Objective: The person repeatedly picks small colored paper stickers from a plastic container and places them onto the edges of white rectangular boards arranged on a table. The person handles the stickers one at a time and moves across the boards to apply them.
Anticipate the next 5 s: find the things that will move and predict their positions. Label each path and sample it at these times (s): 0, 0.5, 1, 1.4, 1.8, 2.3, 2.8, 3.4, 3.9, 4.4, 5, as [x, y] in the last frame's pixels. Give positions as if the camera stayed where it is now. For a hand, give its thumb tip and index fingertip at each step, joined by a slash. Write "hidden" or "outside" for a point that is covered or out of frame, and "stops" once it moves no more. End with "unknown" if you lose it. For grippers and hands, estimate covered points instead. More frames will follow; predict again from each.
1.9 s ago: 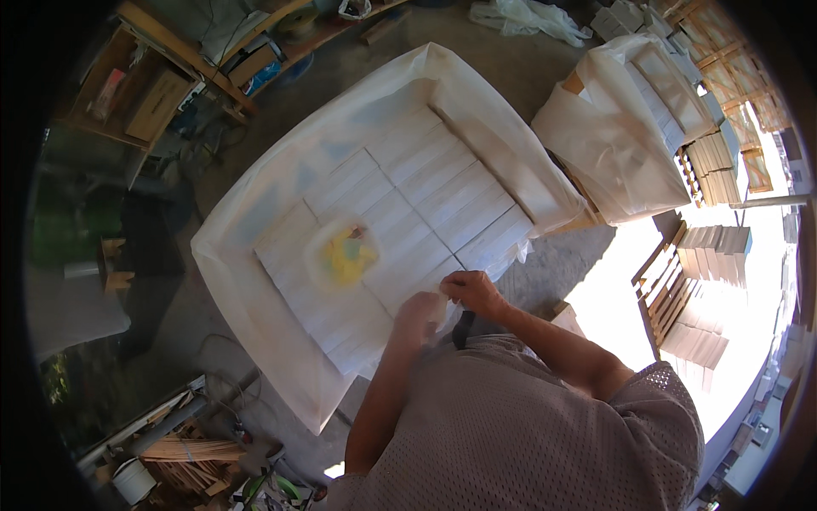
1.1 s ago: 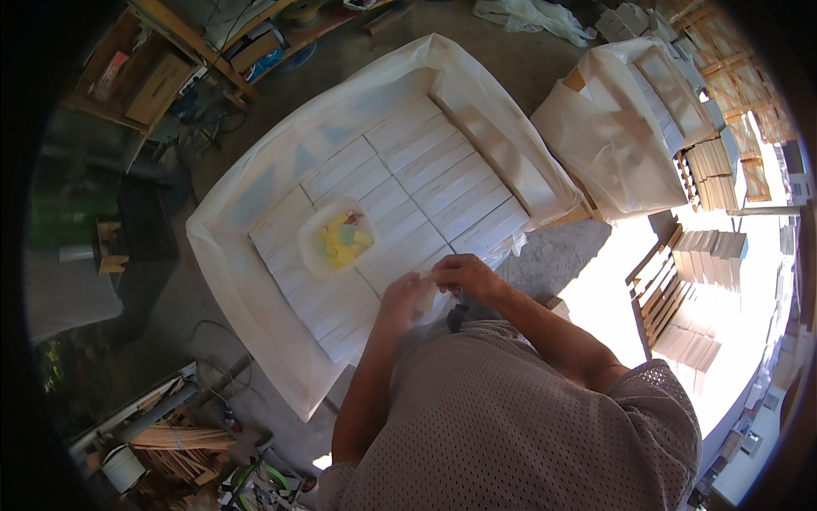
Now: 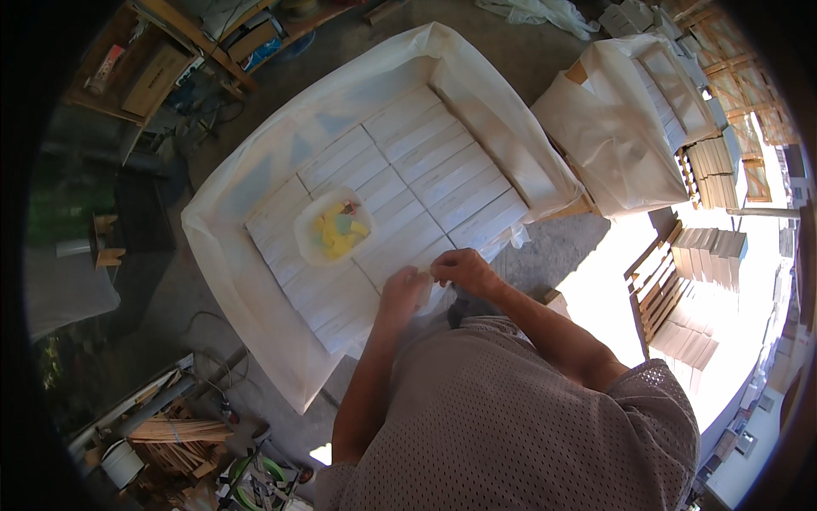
white sticker backing strip: [425, 282] [431, 273] [425, 273] [418, 266] [423, 274] [417, 271] hidden hidden hidden hidden [431, 252]
small translucent sticker: hidden hidden hidden hidden hidden [415, 256] [427, 180] [394, 140] [387, 138] [388, 137] hidden
left hand: [423, 277]/[425, 277] [433, 276]/[426, 276] [415, 270]/[416, 268] [412, 267]/[415, 264] [417, 266]/[420, 260] [401, 261]/[402, 264] [336, 247]/[333, 249] [394, 158]/[389, 148] [385, 150]/[379, 139] [385, 150]/[376, 137] [427, 233]/[437, 240]
right hand: [437, 270]/[435, 273] [435, 274]/[441, 272] [432, 261]/[432, 259] [423, 261]/[427, 258] [424, 257]/[424, 260] [416, 249]/[418, 253] [432, 176]/[430, 179] [394, 132]/[396, 134] [393, 133]/[394, 137] [396, 131]/[406, 130] [432, 229]/[433, 226]

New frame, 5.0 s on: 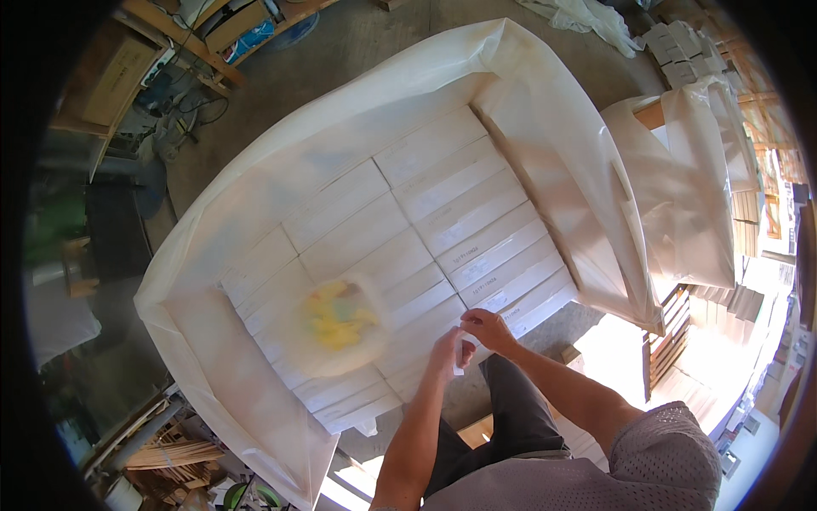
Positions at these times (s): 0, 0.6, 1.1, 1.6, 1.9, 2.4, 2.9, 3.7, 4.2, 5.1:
white sticker backing strip: [460, 353] [435, 428] [424, 448] [480, 465] [484, 473] [468, 475] [480, 462] [464, 473] [410, 445] [360, 423]
small stack of white labels: hidden hidden hidden outside outside outside outside outside [498, 473] [370, 389]
left hand: [456, 326]/[467, 335] [431, 417]/[443, 422] [424, 447]/[428, 448] [474, 466]/[471, 467] [485, 471]/[480, 472] [459, 476]/[455, 478] [475, 463]/[470, 464] [459, 476]/[455, 477] [406, 449]/[406, 447] [351, 402]/[355, 402]
right hand: [465, 324]/[465, 318] [440, 417]/[442, 408] [436, 442]/[435, 431] [498, 464]/[491, 455] [498, 474]/[495, 469] [491, 499]/[487, 492] outside outside [490, 476]/[498, 465] [370, 399]/[376, 381]

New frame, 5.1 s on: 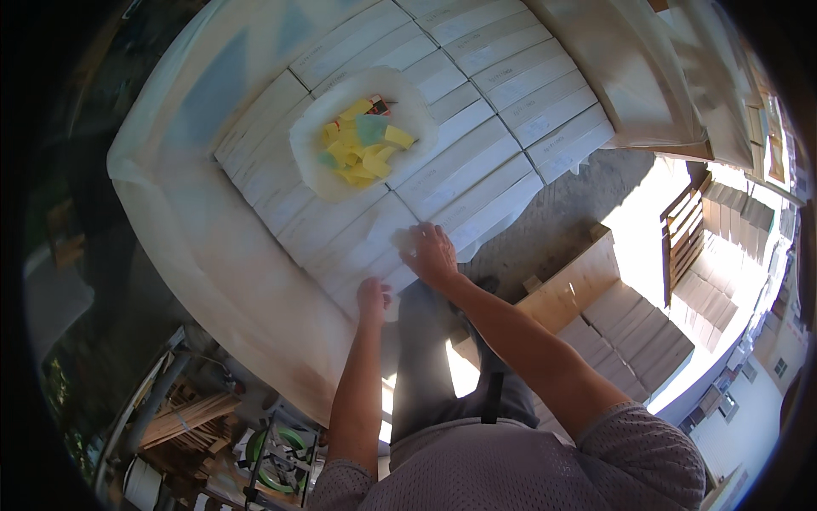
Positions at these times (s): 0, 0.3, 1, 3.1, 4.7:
white sticker backing strip: [389, 304] [387, 309] [383, 319] hidden hidden
small stack of white labels: [403, 239] [375, 226] hidden hidden hidden
left hand: [376, 277]/[381, 279] [393, 308]/[397, 310] [400, 330]/[402, 332] [227, 359]/[233, 361] [139, 244]/[144, 240]
right hand: [404, 254]/[410, 229] [398, 246]/[406, 221] [481, 324]/[485, 317] [124, 278]/[130, 273] [59, 227]/[57, 236]

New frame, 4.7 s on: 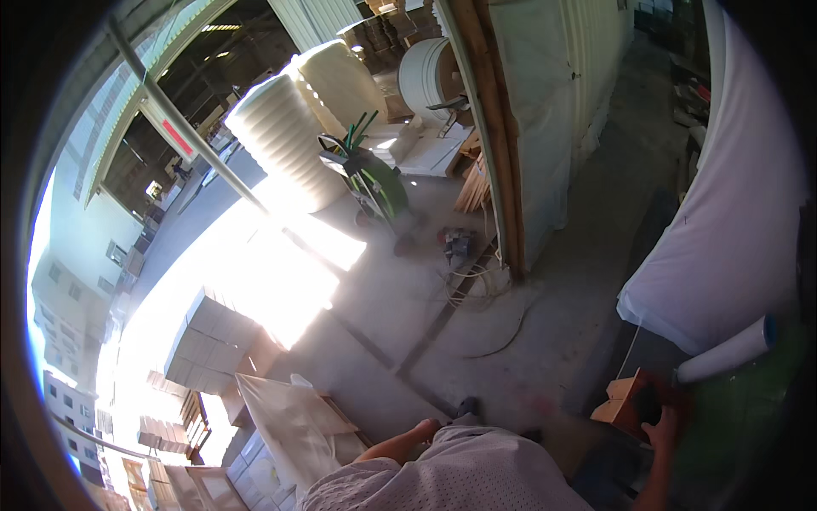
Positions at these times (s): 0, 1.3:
left hand: [442, 434]/[441, 435] [439, 407]/[436, 405]
right hand: [644, 428]/[666, 403] [627, 413]/[654, 402]

